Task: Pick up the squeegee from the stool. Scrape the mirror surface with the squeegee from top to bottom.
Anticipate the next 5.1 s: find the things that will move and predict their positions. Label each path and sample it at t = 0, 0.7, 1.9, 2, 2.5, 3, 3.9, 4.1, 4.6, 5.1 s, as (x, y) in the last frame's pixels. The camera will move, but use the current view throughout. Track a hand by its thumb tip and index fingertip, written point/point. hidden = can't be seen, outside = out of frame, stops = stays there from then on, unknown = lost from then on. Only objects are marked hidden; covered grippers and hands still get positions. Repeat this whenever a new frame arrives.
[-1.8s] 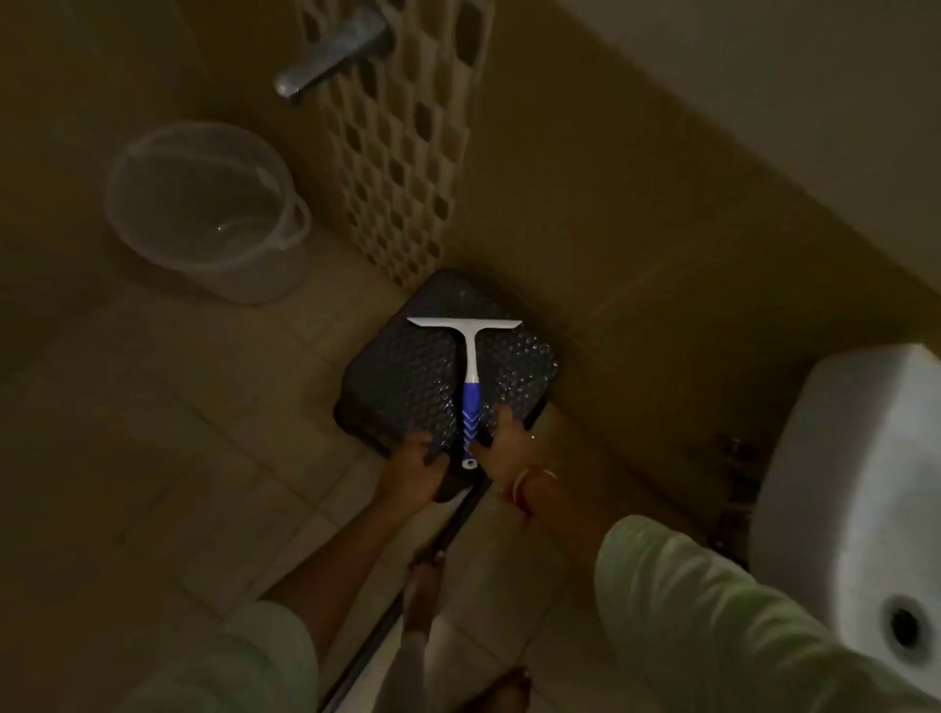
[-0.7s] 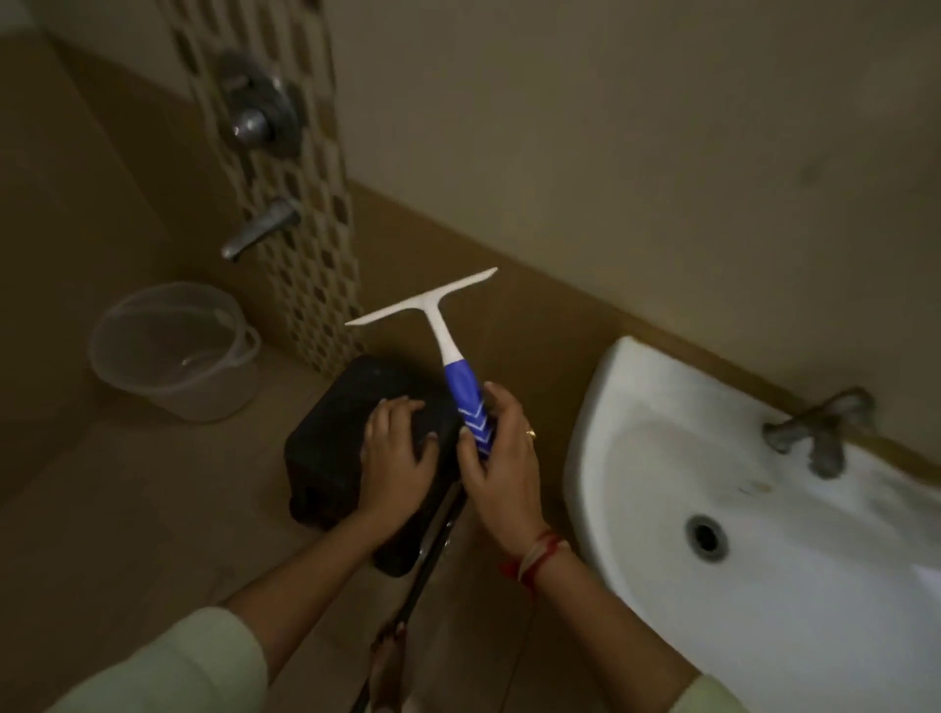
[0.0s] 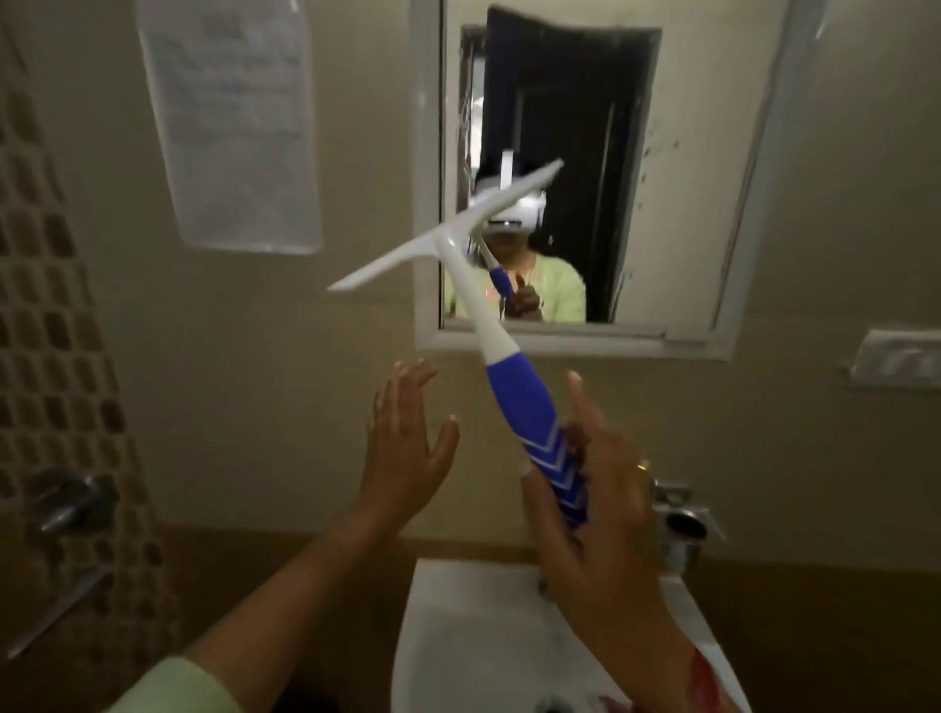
white squeegee with blue handle: (498, 350) outside outside outside outside outside (545, 44) (542, 59) (531, 98) (533, 124)
left hand: (455, 418)/(437, 366) (417, 178)/(391, 140) (430, 106)/(415, 42) (429, 107)/(415, 42) (431, 108)/(420, 46) (426, 105)/(415, 44) stops
right hand: (527, 470)/(568, 375) (654, 71)/outside (528, 85)/(561, 2) (533, 63)/outside (531, 70)/outside (528, 75)/outside (524, 134)/(547, 66) (518, 148)/(542, 81) (505, 178)/(526, 118) (504, 204)/(532, 145)

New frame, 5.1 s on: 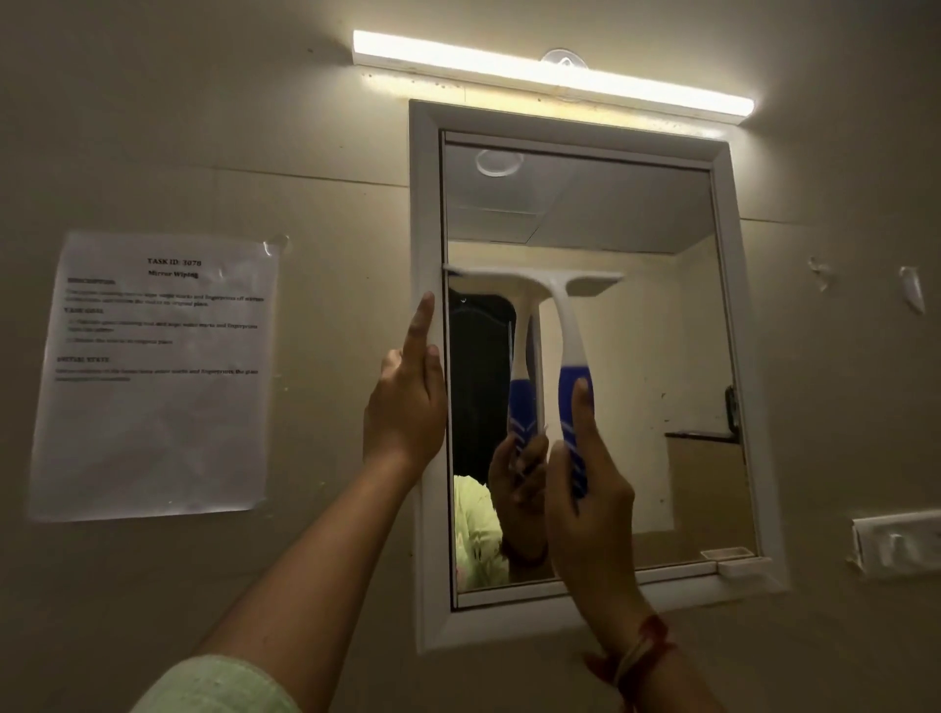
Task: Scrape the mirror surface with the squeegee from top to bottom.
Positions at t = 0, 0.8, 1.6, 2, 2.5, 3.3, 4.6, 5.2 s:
white squeegee with blue handle: (573, 363) (572, 339) (576, 407) (579, 432) (580, 443) (587, 344) (580, 485) (580, 463)
left hand: (434, 345)/(425, 291) (434, 345)/(424, 293) (433, 346)/(424, 293) (431, 344)/(423, 293) (431, 345)/(420, 295) (429, 344)/(419, 296) (431, 345)/(408, 300) (432, 343)/(392, 314)
right hand: (552, 447)/(581, 385) (543, 421)/(575, 362) (562, 492)/(574, 431) (562, 520)/(576, 454) (571, 531)/(576, 468) (600, 424)/(617, 374) (585, 576)/(545, 609) (583, 558)/(542, 590)

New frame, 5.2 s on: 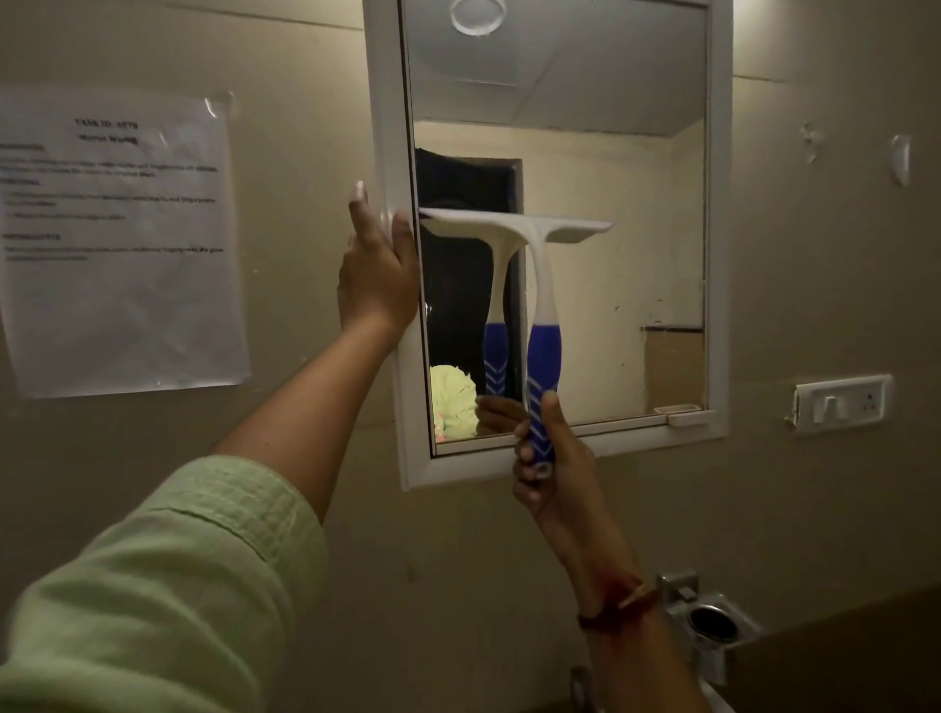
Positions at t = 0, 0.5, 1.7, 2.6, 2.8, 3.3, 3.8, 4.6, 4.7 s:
white squeegee with blue handle: (545, 322) (548, 325) (539, 443) (534, 476) (537, 461) (543, 493) (546, 514) (547, 555) (550, 560)
left hand: (399, 210)/(356, 180) (396, 212)/(390, 240) stops
right hand: (544, 402)/(508, 433) (553, 407)/(520, 441) (536, 508)/(512, 549) (525, 535)/(501, 581) (531, 530)/(507, 572) (533, 556)/(513, 600) (540, 576)/(518, 620) (549, 620)/(523, 659) (550, 626)/(525, 665)

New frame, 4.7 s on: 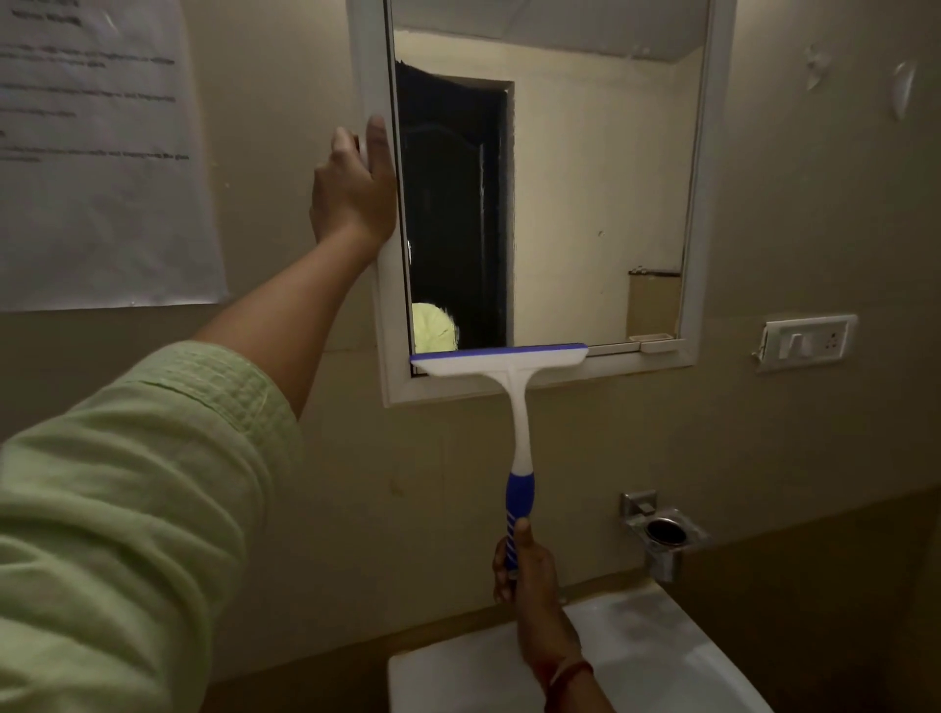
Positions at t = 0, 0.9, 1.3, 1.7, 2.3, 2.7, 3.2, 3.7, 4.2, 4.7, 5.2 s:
white squeegee with blue handle: (522, 469) outside outside outside (612, 20) outside (610, 43) (603, 95) (598, 138) (602, 181) (601, 224)
right hand: (518, 521)/(496, 558) (641, 68)/(600, 135) outside/(595, 69) (624, 15)/(577, 80) (614, 97)/(559, 150) (620, 68)/(568, 121) (619, 125)/(581, 186) unknown

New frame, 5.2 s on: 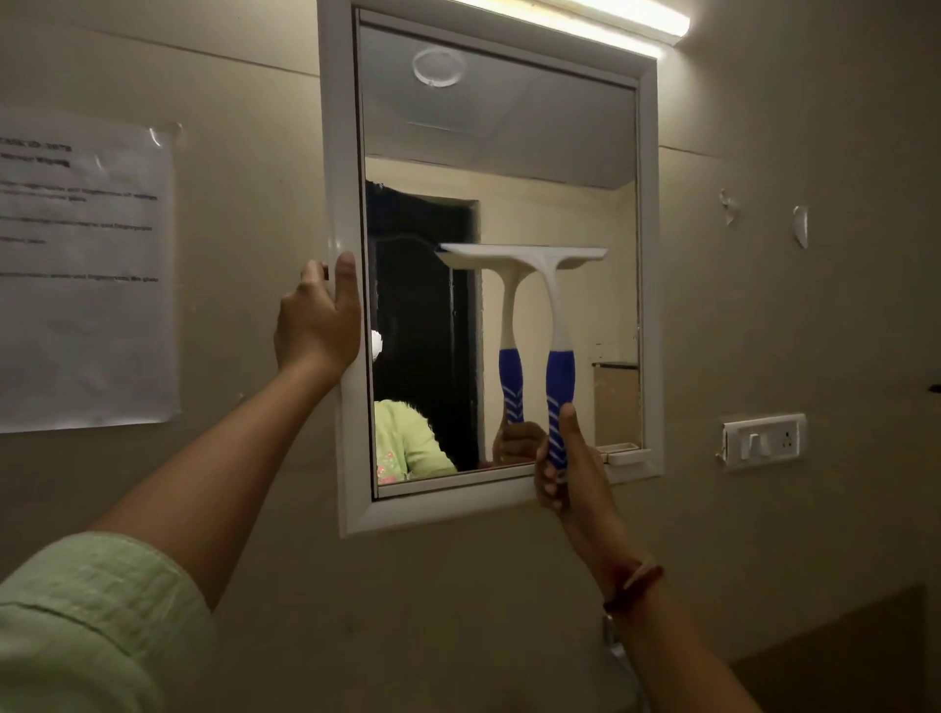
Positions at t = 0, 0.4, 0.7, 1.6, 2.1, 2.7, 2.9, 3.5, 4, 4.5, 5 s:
white squeegee with blue handle: (560, 348) (566, 368) (567, 443) (568, 437) (574, 451) (592, 498) (593, 579) (588, 574) (645, 286) (648, 140) (628, 144)
right hand: (563, 411)/(530, 456) (568, 432)/(546, 478) (568, 509)/(544, 556) (566, 503)/(545, 551) (580, 516)/(556, 566) (596, 560)/(570, 614) (603, 634)/(579, 676) (611, 635)/(584, 709) (656, 356)/(623, 395) (655, 200)/(618, 229) (640, 207)/(607, 230)

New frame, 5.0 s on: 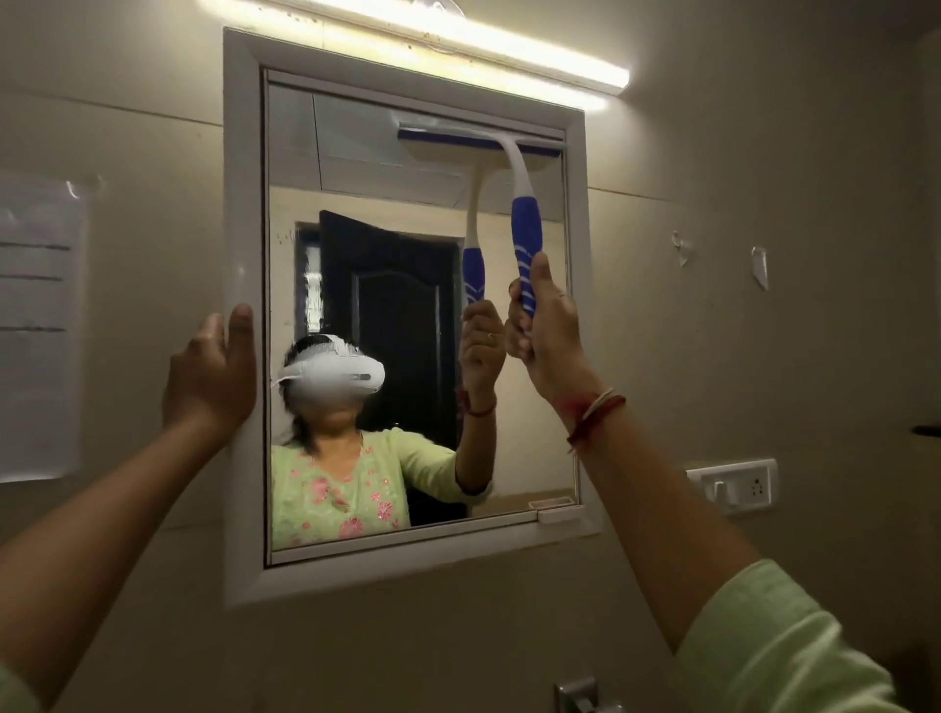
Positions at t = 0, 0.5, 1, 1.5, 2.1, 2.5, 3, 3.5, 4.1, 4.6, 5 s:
white squeegee with blue handle: (525, 197) (529, 229) (533, 279) (531, 319) (531, 332) (533, 397) (530, 435) (537, 472) (534, 493) (534, 549) (532, 494)
right hand: (545, 258)/(510, 282) (547, 286)/(516, 330) (550, 337)/(514, 369) (541, 374)/(501, 401) (542, 390)/(504, 423) (545, 454)/(507, 486) (543, 493)/(509, 543) (547, 539)/(518, 585) (542, 561)/(513, 611) (542, 618)/(516, 669) (542, 563)/(512, 604)

